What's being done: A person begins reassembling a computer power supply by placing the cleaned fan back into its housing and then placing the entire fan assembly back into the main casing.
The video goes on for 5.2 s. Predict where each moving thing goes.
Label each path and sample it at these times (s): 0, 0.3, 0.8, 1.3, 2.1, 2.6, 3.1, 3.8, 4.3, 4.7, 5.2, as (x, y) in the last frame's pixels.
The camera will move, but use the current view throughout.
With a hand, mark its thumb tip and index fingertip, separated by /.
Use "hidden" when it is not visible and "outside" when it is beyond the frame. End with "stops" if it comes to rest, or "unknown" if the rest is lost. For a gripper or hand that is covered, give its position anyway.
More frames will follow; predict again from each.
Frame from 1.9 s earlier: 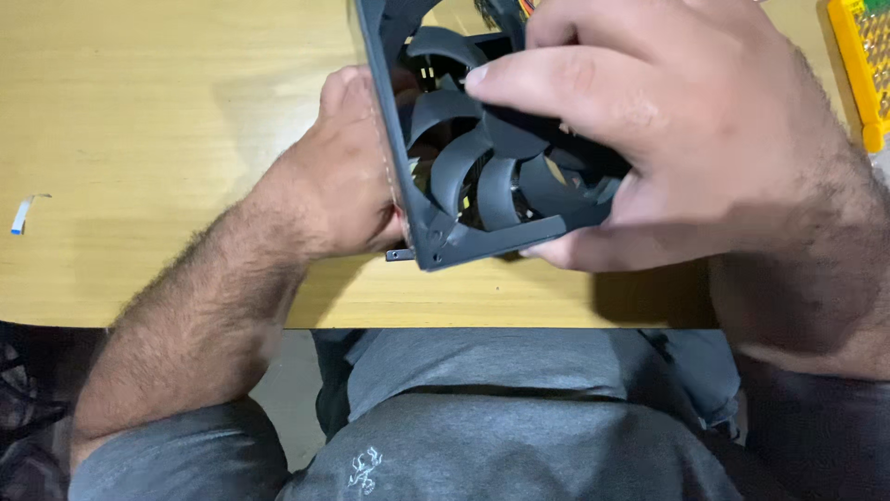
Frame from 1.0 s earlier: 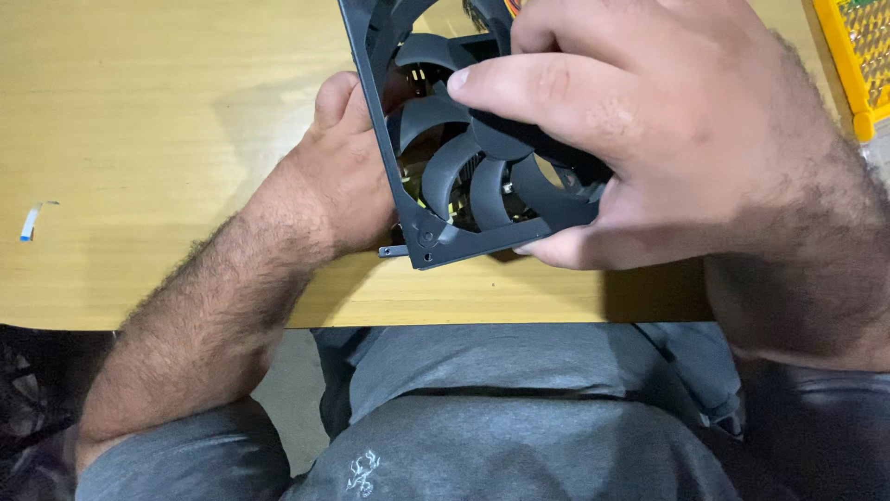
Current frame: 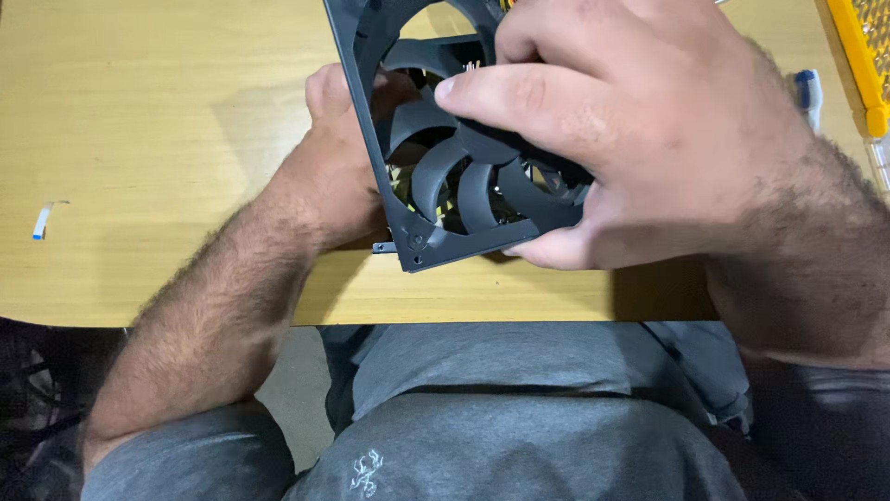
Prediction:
black BRP700 power supply cover with fan: (477, 125) (484, 120) (462, 112) (439, 117) (430, 118) (427, 116) (418, 114) (479, 101) (529, 166) (592, 175) (639, 160)
open power supply casing with circuit board and cables: (442, 184) (443, 182) (442, 174) (436, 172) (433, 174) (436, 174) (417, 185) (403, 159) (403, 202) (461, 213) (497, 185)
left hand: (417, 182)/(429, 139) (417, 171)/(441, 134) (391, 153)/(421, 108) (429, 153)/(434, 85) (423, 150)/(456, 116) (409, 168)/(440, 117) (398, 200)/(425, 165) (404, 276)/(345, 43) (431, 317)/(399, 53) (480, 334)/(465, 115) (487, 348)/(511, 88)
right hand: (492, 205)/(455, 93) (498, 213)/(462, 87) (498, 249)/(471, 58) (478, 254)/(470, 62) (472, 249)/(464, 71) (471, 249)/(462, 73) (485, 253)/(472, 78) (546, 244)/(582, 90) (575, 309)/(629, 165) (581, 299)/(646, 170) (606, 278)/(667, 170)

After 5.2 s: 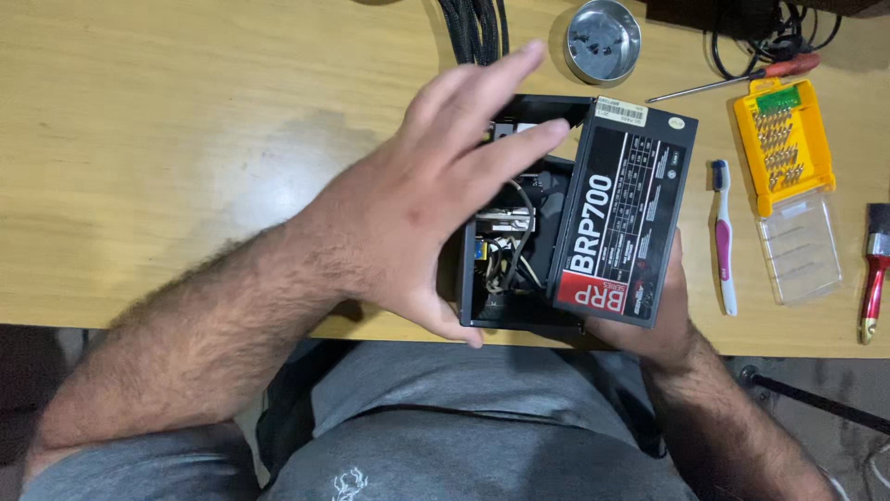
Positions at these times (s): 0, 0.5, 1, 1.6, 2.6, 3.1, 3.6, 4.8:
black BRP700 power supply cover with fan: (623, 212) (650, 143) stops
left hand: (479, 366)/(556, 137) (487, 339)/(527, 148) (479, 344)/(515, 149) (477, 356)/(516, 156) (487, 353)/(518, 156) (487, 353)/(519, 159) (488, 347)/(517, 160) (474, 350)/(512, 182)
right hand: (577, 310)/(631, 223) (556, 348)/(534, 314) (537, 283)/(550, 275) (523, 279)/(560, 297) (534, 267)/(513, 274) (523, 254)/(535, 270) (547, 271)/(539, 261) (521, 279)/(536, 254)

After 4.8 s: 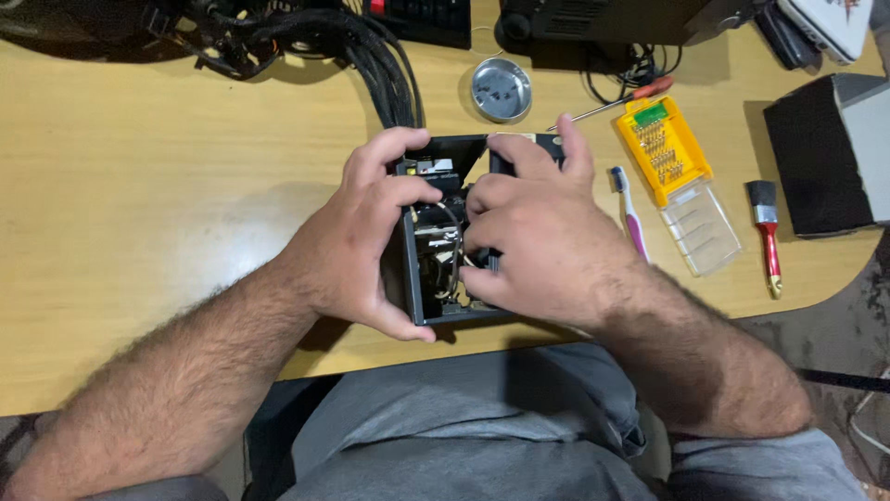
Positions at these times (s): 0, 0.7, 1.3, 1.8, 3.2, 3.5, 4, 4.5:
open power supply casing with circuit board and cables: (448, 230) (451, 226) (457, 216) (463, 210) (452, 219) (449, 221) (451, 222) (444, 228)
left hand: (434, 352)/(435, 200) (417, 371)/(444, 240) (451, 278)/(440, 268) (431, 253)/(433, 263) (428, 258)/(425, 253) (421, 258)/(418, 256) (437, 263)/(430, 261) (445, 270)/(434, 269)
right hand: (464, 283)/(474, 262) (473, 257)/(480, 269) (474, 266)/(482, 263) (468, 265)/(478, 258) (465, 255)/(473, 244) (469, 258)/(473, 255) (461, 267)/(472, 264) (446, 274)/(454, 262)

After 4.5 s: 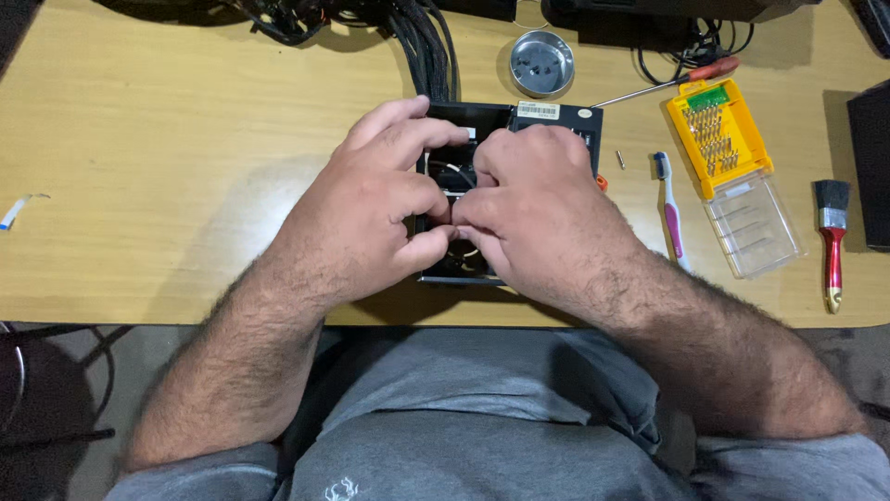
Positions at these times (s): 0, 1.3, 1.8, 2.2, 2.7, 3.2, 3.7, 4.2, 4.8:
open power supply casing with circuit board and cables: (456, 192) (447, 204) (449, 207) (451, 210) (453, 213) (450, 209) (452, 203) (453, 195) (461, 181)
left hand: (454, 233)/(443, 231) (468, 319)/(415, 135) unknown
right hand: (457, 239)/(467, 229) (469, 225)/(473, 224) (507, 221)/(507, 224) (489, 219)/(509, 221) (497, 221)/(501, 230) (482, 221)/(496, 226) (484, 219)/(500, 227) (486, 222)/(492, 223) (472, 229)/(481, 232)

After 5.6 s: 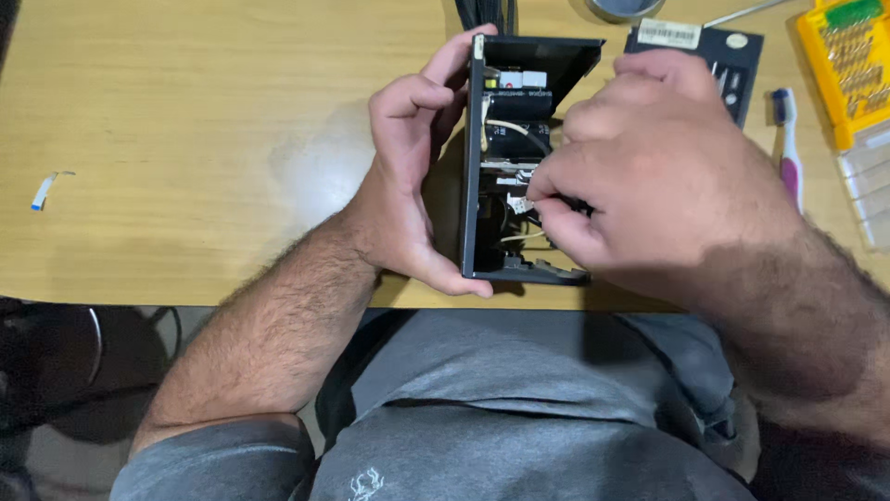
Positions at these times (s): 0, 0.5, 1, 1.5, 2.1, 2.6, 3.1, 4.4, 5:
open power supply casing with circuit board and cables: (517, 160) (514, 155) (515, 163) (517, 156) (510, 172) (505, 170) (527, 166) (521, 180) (522, 188)
left hand: (490, 297)/(449, 107) (490, 291)/(448, 108) (492, 303)/(456, 116) (514, 299)/(461, 125) (516, 306)/(456, 129) (500, 313)/(454, 132) (510, 309)/(448, 129) (516, 323)/(466, 149) (512, 328)/(466, 149)
right hand: (555, 201)/(551, 213) (560, 197)/(576, 243) (550, 215)/(555, 236) (573, 216)/(581, 240) (538, 197)/(571, 201) (520, 211)/(547, 216) (586, 224)/(578, 188) (559, 246)/(560, 244) (541, 236)/(560, 199)

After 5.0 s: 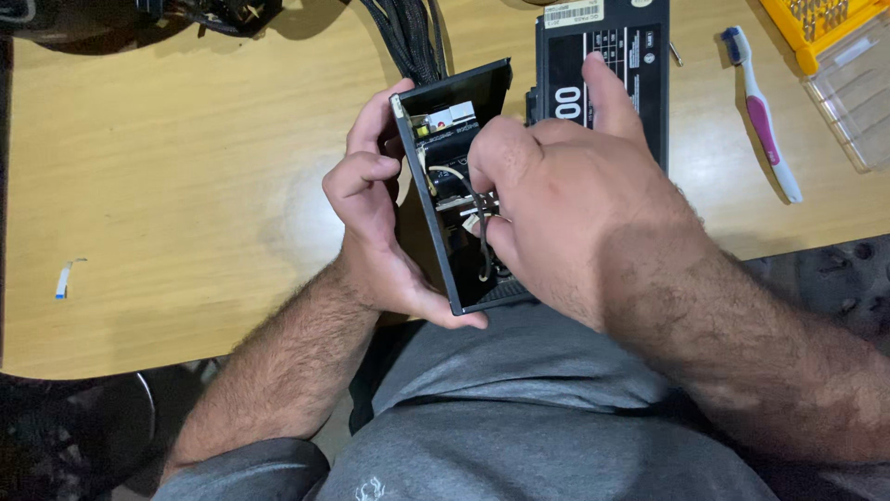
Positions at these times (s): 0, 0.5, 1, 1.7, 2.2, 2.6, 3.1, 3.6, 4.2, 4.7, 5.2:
open power supply casing with circuit board and cables: (456, 192) (455, 192) (452, 194) (441, 202) (450, 215) (454, 217) (474, 212) (454, 210) (451, 214) (463, 213) (471, 214)
left hand: (481, 323)/(390, 170) (484, 323)/(391, 176) (475, 325)/(378, 171) (437, 337)/(366, 171) (432, 351)/(378, 172) (424, 353)/(393, 167) (460, 353)/(407, 170) (449, 356)/(388, 172) (442, 353)/(384, 174) (452, 357)/(394, 174) (467, 362)/(400, 178)
right hand: (497, 230)/(502, 192) (499, 238)/(489, 165) (505, 237)/(525, 253) (511, 215)/(501, 239) (504, 248)/(490, 256) (496, 257)/(494, 253) (507, 256)/(504, 253) (506, 242)/(500, 245) (517, 265)/(504, 259) (534, 251)/(501, 257) (521, 236)/(508, 255)

